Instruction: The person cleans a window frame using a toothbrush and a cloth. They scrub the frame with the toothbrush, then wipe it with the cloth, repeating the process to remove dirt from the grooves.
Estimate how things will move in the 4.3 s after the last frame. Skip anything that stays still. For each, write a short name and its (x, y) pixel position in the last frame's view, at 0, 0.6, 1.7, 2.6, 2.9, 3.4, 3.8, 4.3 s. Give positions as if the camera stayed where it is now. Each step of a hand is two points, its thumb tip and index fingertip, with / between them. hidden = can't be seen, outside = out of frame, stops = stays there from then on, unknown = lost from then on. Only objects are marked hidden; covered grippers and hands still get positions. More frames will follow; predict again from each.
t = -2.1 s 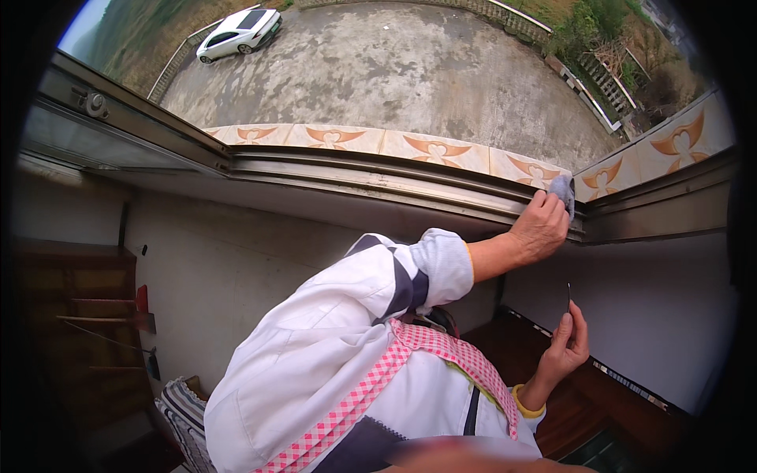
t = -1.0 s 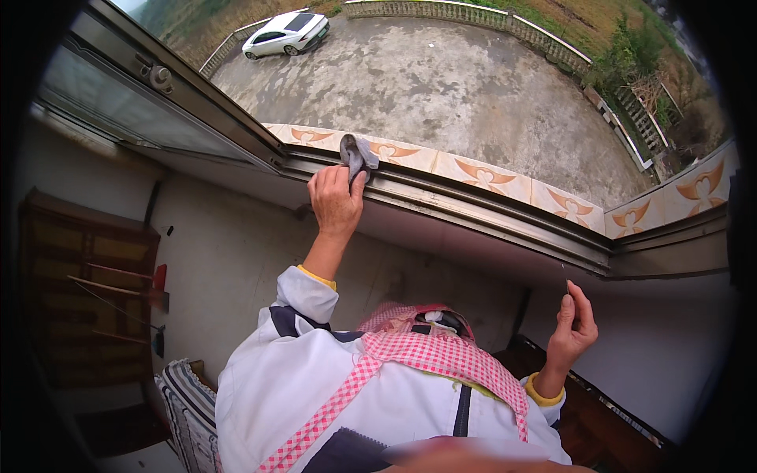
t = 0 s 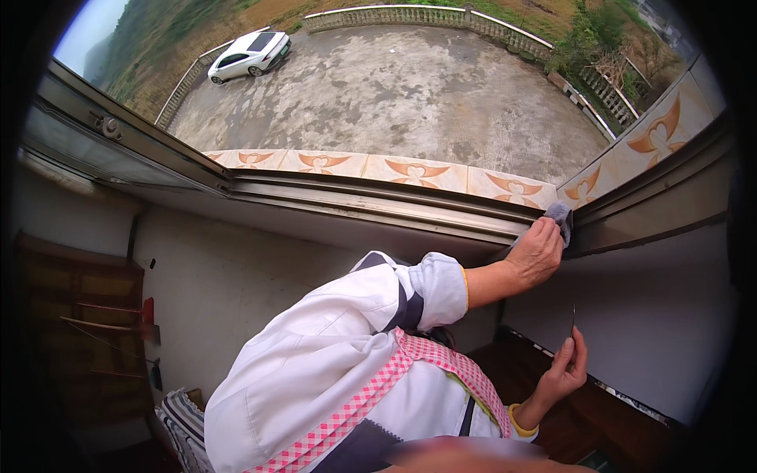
grey cleaning cloth: (558, 219) (572, 236) (209, 193) (271, 199) (300, 204) (406, 220) (504, 234) (569, 236)
thin metal cleaning tool: (574, 320) (584, 331) (410, 229) (485, 239) (504, 231) (544, 242) (593, 294) (595, 325)
left hand: (551, 250)/(545, 240) (557, 262)/(559, 267) (146, 198)/(167, 179) (299, 206)/(285, 203) (333, 214)/(315, 211) (446, 247)/(423, 229) (532, 272)/(521, 251) (573, 260)/(563, 259)
right hand: (569, 340)/(575, 328) (572, 341)/(586, 322) (401, 245)/(402, 228) (477, 255)/(471, 255) (498, 249)/(490, 248) (537, 259)/(528, 257) (580, 309)/(572, 304) (583, 338)/(575, 331)

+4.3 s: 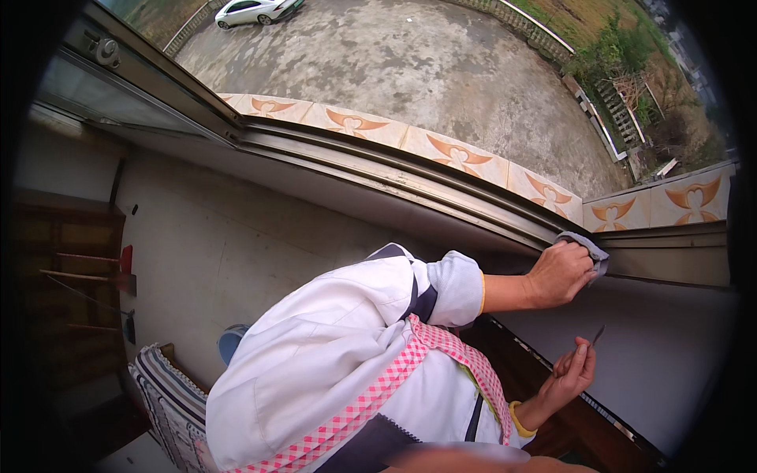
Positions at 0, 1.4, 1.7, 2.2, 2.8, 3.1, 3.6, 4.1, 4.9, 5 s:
grey cleaning cloth: (590, 252) (448, 199) (489, 211) (324, 162) (456, 206) (457, 214) (452, 273) (391, 242) stops
thin metal cleaning tool: (596, 337) (573, 283) (572, 283) (570, 284) (529, 278) (473, 215) (447, 240) (445, 259) (405, 234) (406, 234)
left hand: (590, 275)/(580, 272) (463, 228)/(458, 220) (504, 249)/(502, 241) (367, 186)/(358, 186) (465, 239)/(474, 231) (455, 247)/(463, 235) (423, 238)/(433, 223) (322, 227)/(321, 218) (374, 310)/(372, 309) (375, 311)/(373, 309)
right hand: (583, 347)/(578, 339) (558, 294)/(550, 288) unknown

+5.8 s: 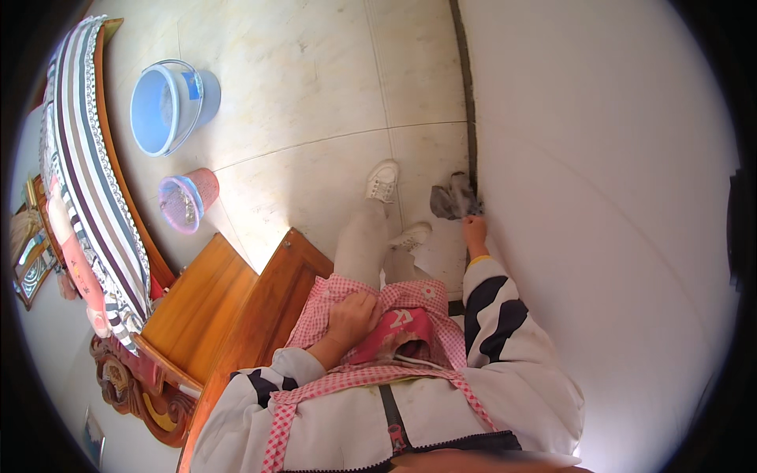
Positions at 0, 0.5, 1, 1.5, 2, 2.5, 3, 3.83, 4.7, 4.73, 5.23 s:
grey cleaning cloth: (454, 199) (447, 343) outside outside outside outside outside outside outside outside outside
left hand: (379, 305)/(372, 306) (394, 301)/(409, 270) (469, 471)/outside outside outside outside outside outside outside outside outside
right hand: (462, 217)/(464, 217) (486, 374)/(480, 360) outside outside outside/(590, 468) outside outside outside outside outside outside

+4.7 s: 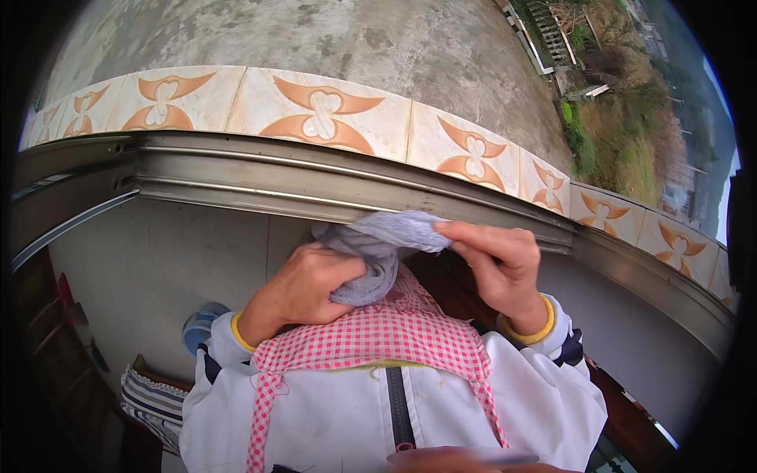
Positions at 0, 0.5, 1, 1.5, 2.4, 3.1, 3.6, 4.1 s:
grey cleaning cloth: (380, 247) (440, 252) (444, 257) (442, 230) (452, 230) (426, 223) (466, 241) (462, 248)
left hand: (357, 299)/(358, 279) (394, 297)/(402, 278) (393, 291)/(392, 249) (409, 267)/(414, 212) (422, 268)/(440, 222) (406, 266)/(418, 228) (417, 292)/(447, 264) (399, 292)/(429, 266)
right hand: (455, 244)/(439, 224) (514, 244)/(494, 225) (542, 239)/(531, 227) (522, 235)/(511, 220) (535, 246)/(525, 238) (472, 225)/(448, 209) (507, 228)/(495, 218) (494, 228)/(481, 216)

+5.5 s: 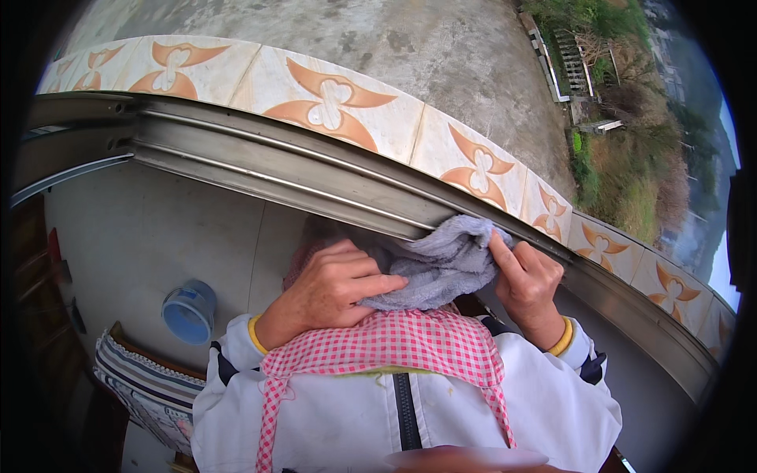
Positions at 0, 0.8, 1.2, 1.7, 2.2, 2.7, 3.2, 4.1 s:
grey cleaning cloth: (441, 261) (425, 241) (423, 241) (434, 245) (422, 247) (405, 231) (385, 224) (240, 213)
left hand: (367, 305)/(400, 282) (379, 302)/(408, 282) (379, 301)/(402, 280) (385, 305)/(407, 287) (375, 305)/(400, 283) (376, 294)/(399, 275) (378, 287)/(397, 268) (275, 287)/(249, 270)
right hand: (501, 257)/(481, 225) (488, 242)/(464, 221) (467, 242)/(441, 214) (470, 233)/(445, 210) (464, 236)/(442, 219) (455, 237)/(420, 208) (447, 233)/(411, 207) (252, 117)/(194, 108)

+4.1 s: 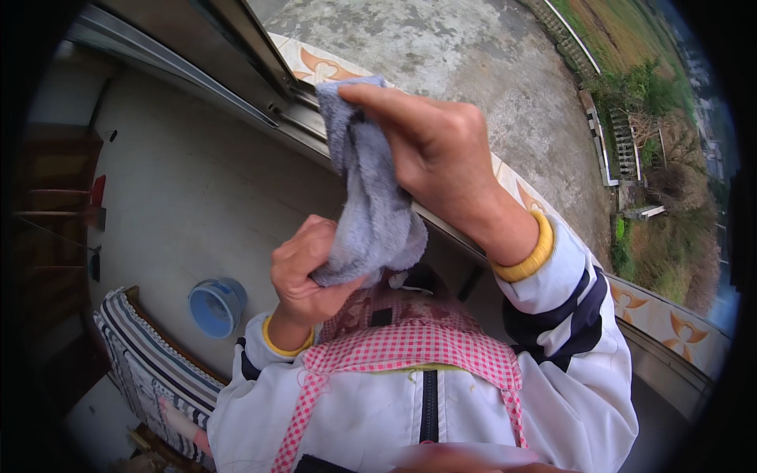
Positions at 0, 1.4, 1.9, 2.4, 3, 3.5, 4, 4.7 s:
grey cleaning cloth: (370, 195) (419, 231) (508, 281) (517, 289) (545, 303) (501, 270) (507, 263) (558, 311)
left hand: (371, 264)/(359, 241) (411, 276)/(409, 264) (462, 299)/(473, 282) (489, 289)/(497, 273) (505, 302)/(516, 291) (477, 291)/(484, 277) (487, 291)/(498, 276) (522, 330)/(533, 317)
right hand: (397, 132)/(362, 110) (435, 185)/(425, 169) (548, 290)/(545, 276) (544, 287)/(546, 274) (572, 310)/(574, 299) (524, 238)/(521, 227) (533, 260)/(534, 246) (588, 314)/(590, 305)

